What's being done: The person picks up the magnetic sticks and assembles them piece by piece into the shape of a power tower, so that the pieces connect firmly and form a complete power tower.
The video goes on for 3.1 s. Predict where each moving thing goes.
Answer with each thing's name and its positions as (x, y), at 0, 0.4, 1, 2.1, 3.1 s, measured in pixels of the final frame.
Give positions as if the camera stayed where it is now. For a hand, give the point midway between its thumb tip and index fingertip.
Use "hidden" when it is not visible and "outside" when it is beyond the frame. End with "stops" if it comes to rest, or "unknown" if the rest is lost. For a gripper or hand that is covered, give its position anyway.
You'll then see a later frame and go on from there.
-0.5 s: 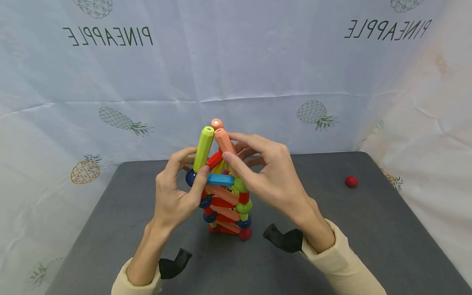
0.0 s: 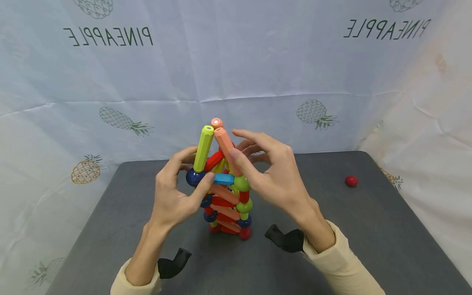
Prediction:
red magnetic ball: (352, 181) (352, 181) (351, 179) (318, 147) (214, 109)
left hand: (206, 163) (209, 175) (210, 180) (210, 180) (206, 165)
right hand: (234, 145) (293, 139) (350, 174) (319, 146) (219, 113)

